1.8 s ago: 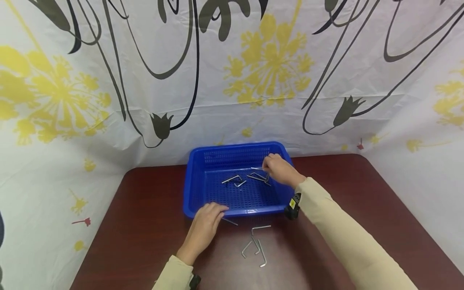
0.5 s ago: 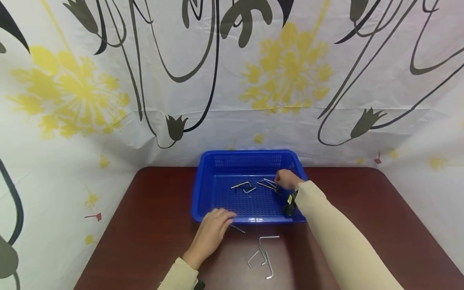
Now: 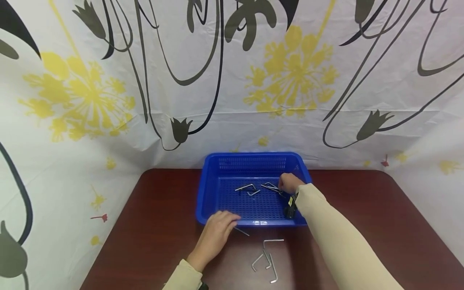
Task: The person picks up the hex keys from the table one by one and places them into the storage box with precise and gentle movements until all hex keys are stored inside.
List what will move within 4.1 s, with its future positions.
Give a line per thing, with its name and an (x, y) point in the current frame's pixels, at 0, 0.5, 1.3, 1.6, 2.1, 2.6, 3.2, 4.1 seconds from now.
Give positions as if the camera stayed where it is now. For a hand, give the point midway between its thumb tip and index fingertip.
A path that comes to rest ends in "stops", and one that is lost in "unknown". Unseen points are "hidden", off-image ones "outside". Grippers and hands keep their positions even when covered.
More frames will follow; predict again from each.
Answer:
left hand: (243, 220) (243, 221) (243, 221) (243, 220) (250, 232) (258, 249) (263, 262) (265, 270)
right hand: (285, 188) (284, 188) (282, 184) (287, 183) (292, 190) (297, 200) (300, 221) (301, 223)

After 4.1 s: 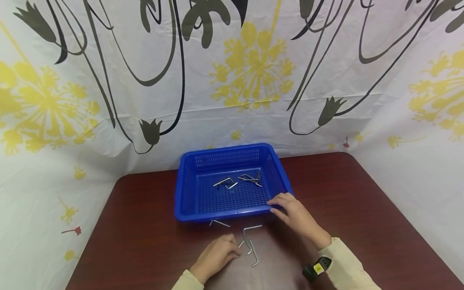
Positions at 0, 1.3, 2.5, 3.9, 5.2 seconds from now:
silver hex key: (241, 245) (236, 228) (225, 190) (226, 166) (229, 179)
left hand: (244, 256) (238, 238) (227, 199) (229, 174) (231, 183)

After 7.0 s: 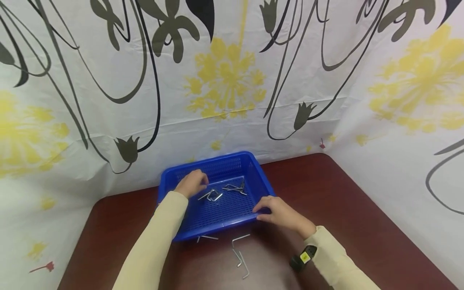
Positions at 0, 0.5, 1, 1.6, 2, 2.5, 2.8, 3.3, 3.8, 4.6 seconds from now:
silver hex key: (239, 238) (239, 238) (239, 238) (239, 238) (239, 238) (236, 237) (236, 237) (237, 238) (241, 235) (247, 224)
left hand: (211, 187) (204, 197) (210, 213) (209, 227) stops
right hand: (259, 215) (251, 213) (249, 224) (248, 239) (247, 240) (246, 237) (246, 234) (248, 236) (253, 234) (260, 225)

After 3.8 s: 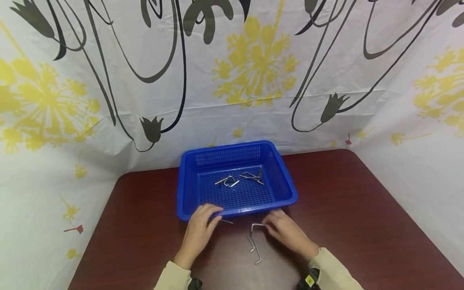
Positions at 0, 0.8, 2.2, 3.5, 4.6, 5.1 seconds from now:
silver hex key: (258, 225) (266, 215) (263, 181) (251, 167) (250, 169) (248, 174)
right hand: (270, 225) (279, 218) (275, 183) (261, 167) (260, 170) (259, 175)

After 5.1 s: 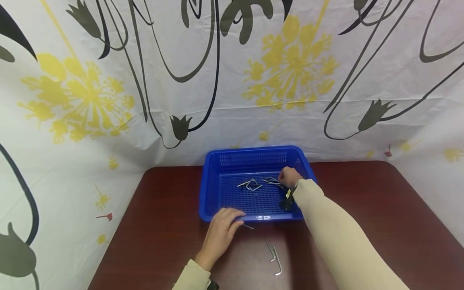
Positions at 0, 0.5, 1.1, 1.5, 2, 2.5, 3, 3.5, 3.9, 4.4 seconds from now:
left hand: (248, 218) (248, 218) (248, 217) (248, 217) (248, 218) (249, 220) (270, 236) (277, 248) stops
right hand: (285, 181) (285, 182) (285, 182) (288, 179) (287, 173) (292, 192) (293, 212) (297, 216) stops

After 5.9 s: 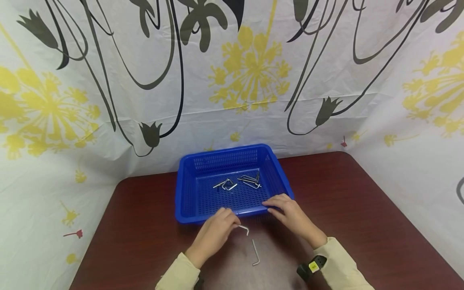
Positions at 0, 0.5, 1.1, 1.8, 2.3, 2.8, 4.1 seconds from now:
silver hex key: (244, 228) (239, 218) (230, 206) (224, 195) (224, 189) (223, 182) (225, 168)
left hand: (243, 224) (238, 214) (229, 203) (223, 193) (223, 188) (221, 181) (225, 167)

